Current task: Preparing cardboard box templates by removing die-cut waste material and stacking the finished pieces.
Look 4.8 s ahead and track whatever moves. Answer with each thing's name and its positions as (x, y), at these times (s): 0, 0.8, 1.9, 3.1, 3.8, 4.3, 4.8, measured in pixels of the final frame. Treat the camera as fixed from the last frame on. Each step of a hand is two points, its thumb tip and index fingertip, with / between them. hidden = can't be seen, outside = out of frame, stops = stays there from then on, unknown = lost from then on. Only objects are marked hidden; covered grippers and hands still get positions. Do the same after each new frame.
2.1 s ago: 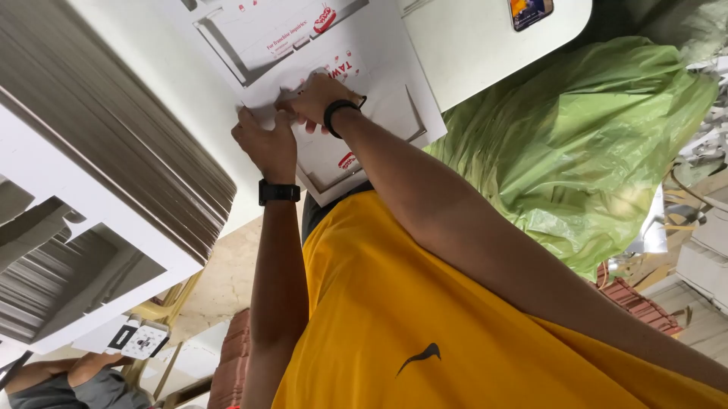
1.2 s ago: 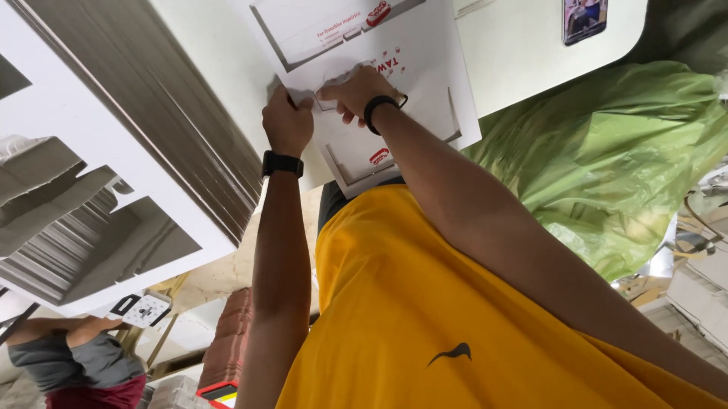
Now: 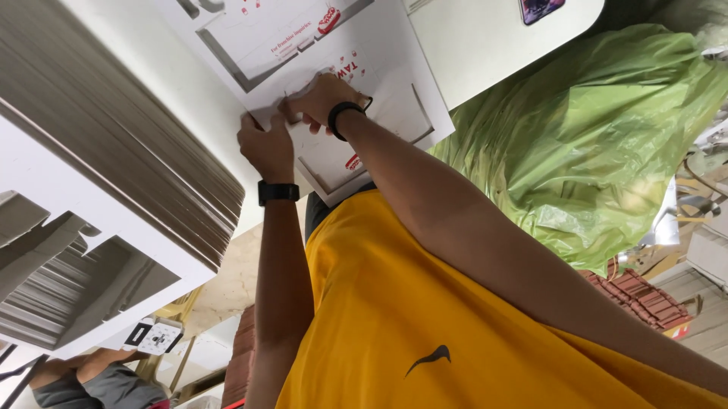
white die-cut cardboard sheet frame: (318, 66) (316, 64) (321, 47) (320, 59) (327, 59) (322, 58) (331, 50)
left hand: (275, 117)/(271, 119) (276, 113)/(260, 108) (280, 106)/(266, 107) (285, 141)/(271, 125) (294, 144)/(285, 145) (292, 146)/(278, 135) (308, 128)/(284, 119)
right hand: (282, 104)/(308, 126) (282, 109)/(299, 119) (295, 117)/(305, 120) (294, 144)/(314, 154) (286, 152)/(306, 155) (303, 131)/(313, 140) (423, 40)/(424, 39)

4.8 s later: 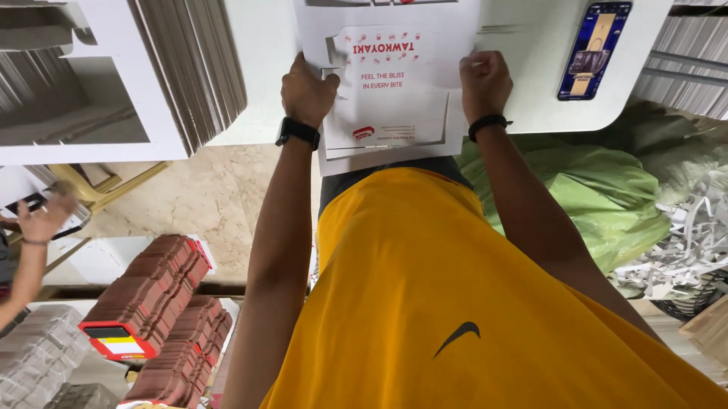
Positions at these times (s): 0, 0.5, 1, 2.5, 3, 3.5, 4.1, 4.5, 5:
white die-cut cardboard sheet frame: (389, 23) (395, 17) (405, 16) (385, 27) (390, 22) (379, 30) (381, 30) stops
left hand: (332, 79)/(314, 59) (343, 82)/(342, 62) (351, 86)/(345, 71) (332, 88)/(316, 91) (338, 101)/(325, 101) (315, 99)/(311, 97) (321, 87)/(301, 81) (391, 65)/(341, 32) (433, 60)/(356, 17)
right hand: (468, 63)/(469, 63) (455, 36)/(466, 54) (369, 57)/(364, 60) (472, 41)/(472, 39) (470, 41)/(482, 27) (461, 45)/(466, 45) (460, 43)/(464, 41) (455, 48)/(463, 49) (455, 49)/(467, 52)

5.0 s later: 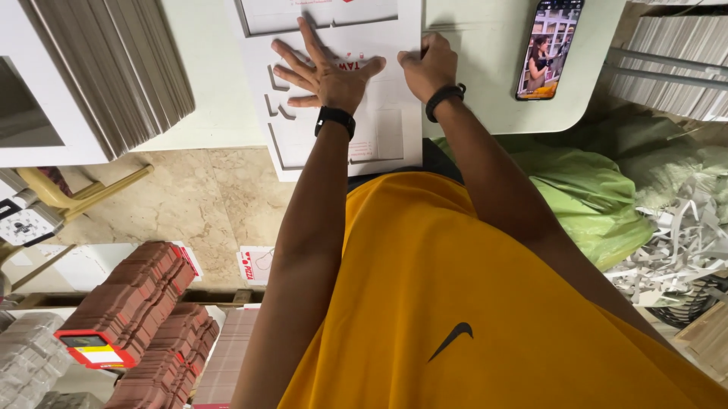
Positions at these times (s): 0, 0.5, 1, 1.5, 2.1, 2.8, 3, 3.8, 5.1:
left hand: (384, 64)/(297, 21) (383, 64)/(290, 23) (374, 73)/(280, 27) (387, 90)/(310, 29) (388, 94)/(305, 33) (387, 93)/(302, 32) (388, 93)/(301, 33) (389, 91)/(302, 30) (389, 90)/(305, 28)
right hand: (403, 53)/(416, 55) (390, 51)/(412, 66) (384, 60)/(411, 76) (406, 92)/(416, 77) (403, 93)/(411, 85) (397, 96)/(409, 90) (401, 96)/(411, 90) (398, 90)/(406, 97) (383, 95)/(404, 108)

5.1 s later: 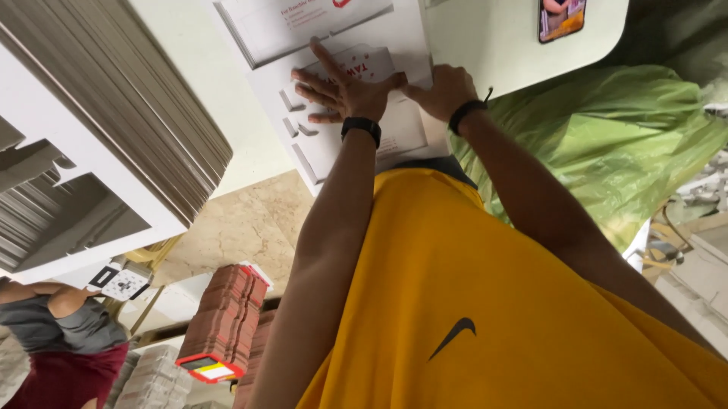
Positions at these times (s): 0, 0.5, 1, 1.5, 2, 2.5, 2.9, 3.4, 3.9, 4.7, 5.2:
white die-cut cardboard sheet frame: (332, 48) (326, 50) (327, 43) (328, 42) (329, 45) (342, 40) (325, 29) (314, 22) (309, 12) (296, 30) (303, 45)
left hand: (406, 79)/(310, 48) (395, 78)/(310, 46) (407, 93)/(323, 44) (407, 115)/(346, 44) (411, 112)/(348, 45) (383, 76)/(324, 50) (381, 57)/(314, 40) (378, 56)/(310, 39) (379, 52)/(307, 34) (353, 53)/(298, 45) (316, 70)/(305, 61)
right hand: (402, 86)/(425, 90) (396, 106)/(416, 110) (410, 85)/(416, 94) (415, 77)/(422, 107) (419, 64)/(407, 100) (412, 56)/(418, 46) (400, 23)/(378, 50) (396, 18)/(386, 37) (376, 2)/(373, 29) (383, 19)/(384, 4) (357, 61)/(352, 40)

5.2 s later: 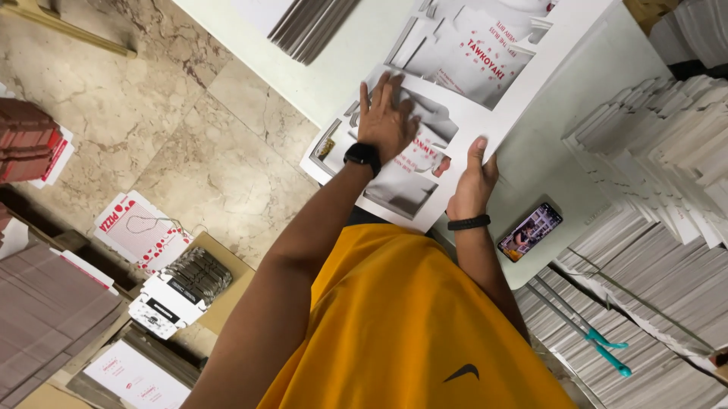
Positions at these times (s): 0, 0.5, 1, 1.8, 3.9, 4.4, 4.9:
white die-cut cardboard sheet frame: (444, 100) (437, 105) (438, 107) (473, 96) outside outside outside
left hand: (418, 118)/(411, 108) (379, 113)/(375, 99) (377, 102)/(362, 73) (436, 70)/(462, 54) outside outside outside
right hand: (485, 137)/(472, 130) (482, 142)/(471, 133) (481, 148)/(472, 143) (501, 156)/(490, 153) unknown

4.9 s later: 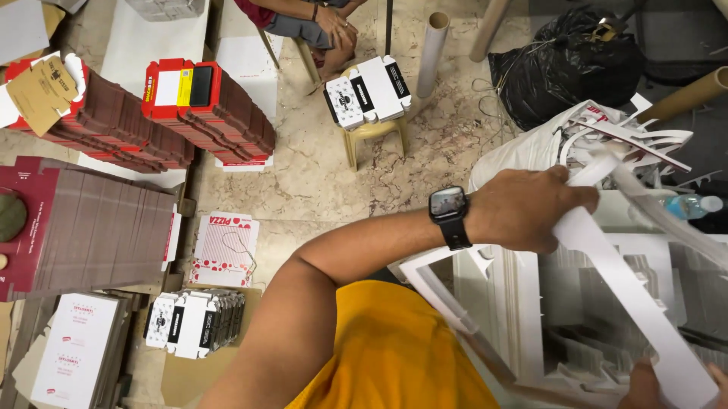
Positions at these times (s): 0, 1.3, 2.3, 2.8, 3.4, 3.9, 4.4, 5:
white die-cut cardboard sheet frame: (631, 295) (704, 324) (659, 311) (656, 322) (652, 321) hidden hidden hidden
tall stack of hollow cardboard waste frames: (626, 324) (626, 324) (626, 324) (626, 324) (626, 324) (626, 324) (648, 329) (660, 327)
left hand: (546, 239)/(591, 209) (676, 252)/(708, 259) (647, 260)/(663, 255) (638, 275)/(641, 253) (629, 251)/(651, 255) (688, 267)/(720, 217) (583, 218)/(571, 230) (567, 227)/(562, 225)
right hand: (670, 349)/(720, 401) (680, 375)/(719, 396) (635, 354)/(662, 372) outside outside outside outside/(559, 374) outside/(581, 385)

